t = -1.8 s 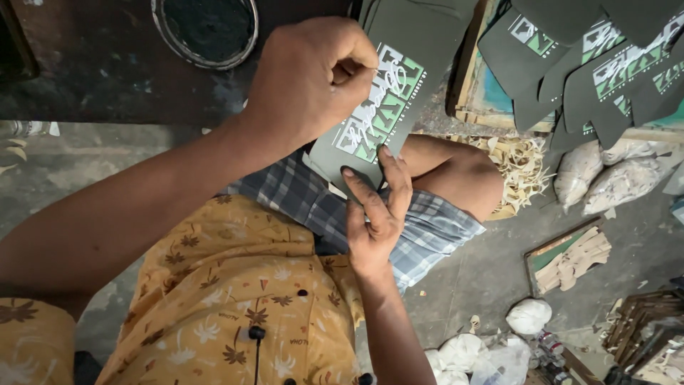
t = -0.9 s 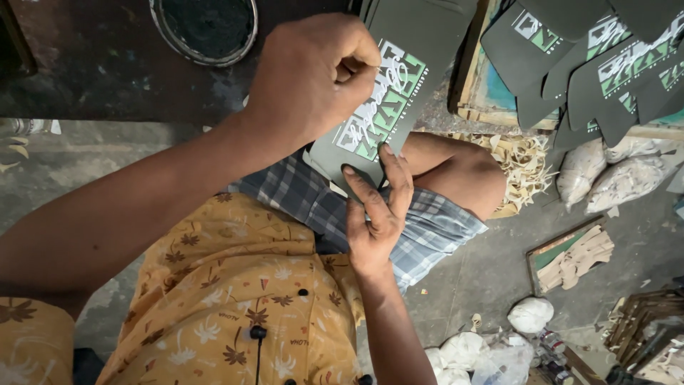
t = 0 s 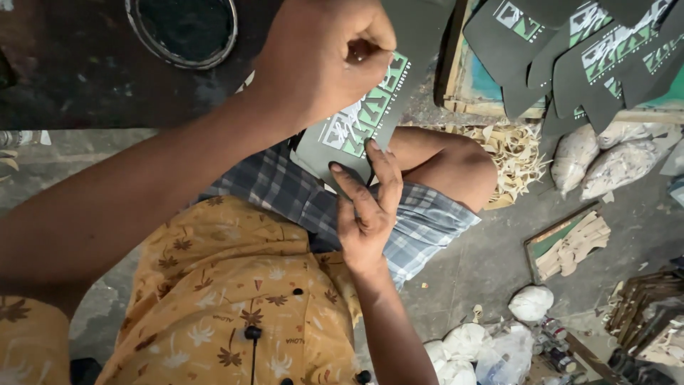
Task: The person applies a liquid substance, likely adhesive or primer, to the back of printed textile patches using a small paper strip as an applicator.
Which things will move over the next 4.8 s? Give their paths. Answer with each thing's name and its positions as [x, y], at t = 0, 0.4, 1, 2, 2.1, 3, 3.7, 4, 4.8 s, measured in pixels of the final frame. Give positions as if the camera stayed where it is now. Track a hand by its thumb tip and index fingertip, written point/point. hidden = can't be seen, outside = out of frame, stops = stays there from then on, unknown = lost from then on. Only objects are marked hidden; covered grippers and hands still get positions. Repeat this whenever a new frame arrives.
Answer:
thin applicator stick: [393, 52] [402, 57] [313, 49] [234, 97] [235, 96] [347, 66] [352, 69] [354, 73] [358, 63]
left hand: [386, 52]/[375, 52] [392, 53]/[382, 57] [292, 49]/[288, 46] [230, 98]/[221, 95] [231, 97]/[223, 94] [340, 63]/[333, 58] [346, 67]/[341, 62] [347, 72]/[342, 70] [355, 62]/[348, 56]
right hand: [346, 196]/[335, 172] [345, 193]/[336, 172] [352, 206]/[335, 173] [269, 159]/[259, 103] [274, 164]/[260, 103] [333, 190]/[361, 150] [332, 192]/[346, 151] stops

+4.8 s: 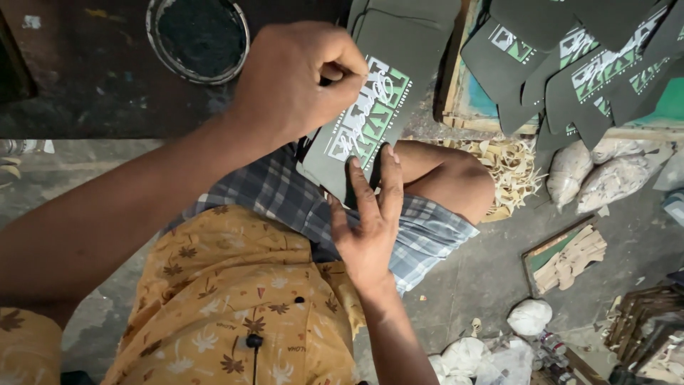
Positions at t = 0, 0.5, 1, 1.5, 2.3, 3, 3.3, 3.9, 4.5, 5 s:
thin applicator stick: [367, 77] [400, 77] [379, 81] [339, 135] [340, 140] [339, 143] [335, 132] stops
left hand: [364, 76]/[357, 70] [389, 74]/[391, 69] [373, 81]/[367, 78] [337, 133]/[328, 131] [338, 134]/[328, 135] [339, 137]/[327, 139] [332, 128]/[323, 130] stops

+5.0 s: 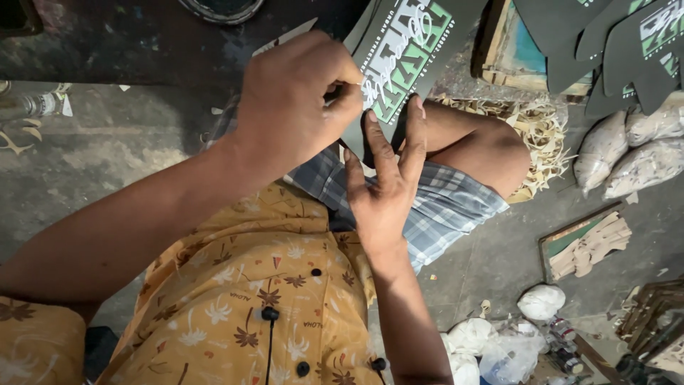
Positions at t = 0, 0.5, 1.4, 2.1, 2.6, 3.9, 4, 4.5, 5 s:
thin applicator stick: [361, 86] [364, 72] [218, 6] hidden hidden [381, 59] [379, 58] [380, 55] [377, 62]
dark green printed textile patch: hidden hidden [390, 55] [390, 55] [390, 55] [409, 49] [407, 50] stops
left hand: [357, 83]/[344, 83] [358, 69]/[347, 71] [205, 10]/[202, 2] outside outside [375, 57]/[368, 52] [368, 57]/[362, 53] [369, 54]/[366, 49] [370, 64]/[360, 61]
right hand: [351, 155]/[369, 117] [360, 162]/[368, 129] outside [455, 217]/[479, 205] [459, 213]/[465, 208] [356, 155]/[401, 104] [356, 154]/[400, 105] [355, 153]/[398, 106] [362, 149]/[398, 104]

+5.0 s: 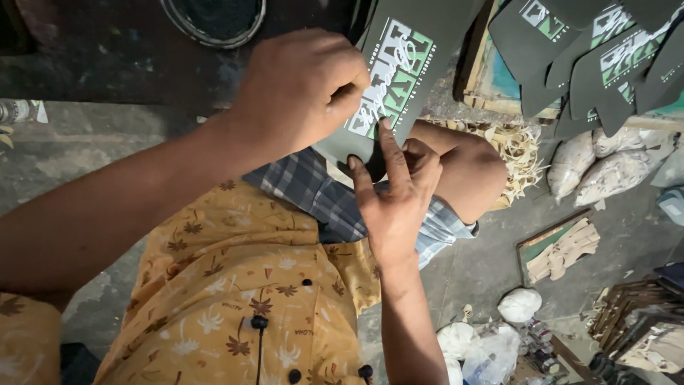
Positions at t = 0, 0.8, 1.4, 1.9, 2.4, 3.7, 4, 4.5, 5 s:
thin applicator stick: [367, 88] [230, 45] [220, 16] outside [315, 89] [363, 109] [358, 100] [355, 95] [358, 95]
dark green printed textile patch: [390, 78] [374, 79] [375, 85] [378, 88] [382, 75] [398, 73] stops
left hand: [360, 88]/[351, 86] [222, 50]/[217, 46] [207, 23]/[204, 21] [204, 2]/[200, 1] [307, 89]/[298, 94] [358, 102]/[348, 104] [353, 96]/[343, 98] [352, 92]/[340, 95] [351, 91]/[340, 92]
right hand: [351, 166]/[386, 124] [353, 181]/[382, 134] [356, 180]/[383, 140] [357, 182]/[386, 142] [347, 169]/[375, 134] [339, 163]/[373, 131] stops

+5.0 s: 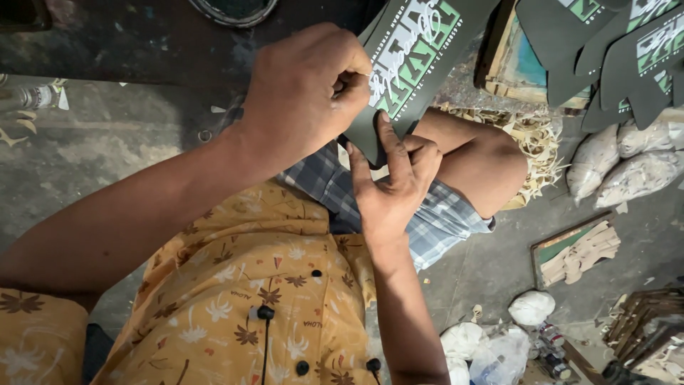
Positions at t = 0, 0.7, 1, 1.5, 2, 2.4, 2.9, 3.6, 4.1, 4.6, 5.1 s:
thin applicator stick: [370, 76] [374, 67] [419, 23] [438, 18] [438, 25] [402, 17] [397, 32] [304, 39] [211, 1] [213, 41] [259, 71]
dark green printed textile patch: [414, 55] [417, 54] [401, 65] [401, 68] [401, 69] [399, 63] [398, 65] [430, 54] hidden hidden hidden
left hand: [363, 72]/[351, 72] [371, 67]/[351, 76] [412, 17]/[399, 22] [427, 15]/[423, 16] [427, 21]/[421, 20] [395, 8]/[383, 12] [389, 25]/[382, 27] [295, 52]/[289, 32] [207, 8]/outside [206, 42]/[202, 32] [254, 69]/[250, 67]
right hand: [348, 151]/[384, 118] [350, 151]/[387, 118] [348, 159]/[379, 126] [348, 162]/[379, 128] [345, 163]/[377, 128] [346, 164]/[377, 130] [346, 165]/[377, 132] [450, 134]/[481, 101] outside [428, 207]/[434, 189] [288, 150]/[275, 84]

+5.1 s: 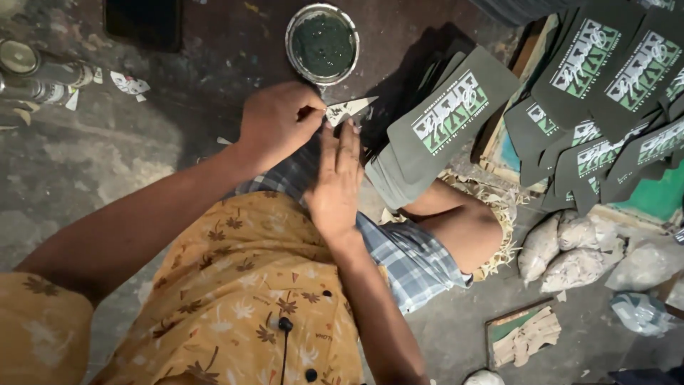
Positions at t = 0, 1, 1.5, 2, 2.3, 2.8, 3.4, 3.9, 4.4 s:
thin applicator stick: [325, 111] [330, 36] [337, 28] [402, 95] [373, 58] [365, 99] [356, 110] [365, 114] [438, 128]
dark green printed textile patch: [450, 112] [450, 112] [450, 112] [462, 122] [468, 114] [475, 100] [461, 128] [455, 132] [454, 141]
left hand: [321, 109]/[319, 107] [320, 34]/[317, 34] [327, 32]/[325, 33] [392, 88]/[387, 71] [365, 66]/[363, 53] [358, 106]/[361, 93] [346, 115]/[351, 104] [359, 118]/[360, 110] [437, 129]/[430, 122]
right hand: [322, 178]/[331, 123] [339, 206]/[344, 186] [338, 212]/[337, 198] [393, 184]/[430, 161] [408, 189]/[435, 170] [429, 176]/[448, 158] [416, 203]/[429, 198] [417, 209]/[422, 183] [407, 211]/[410, 191]

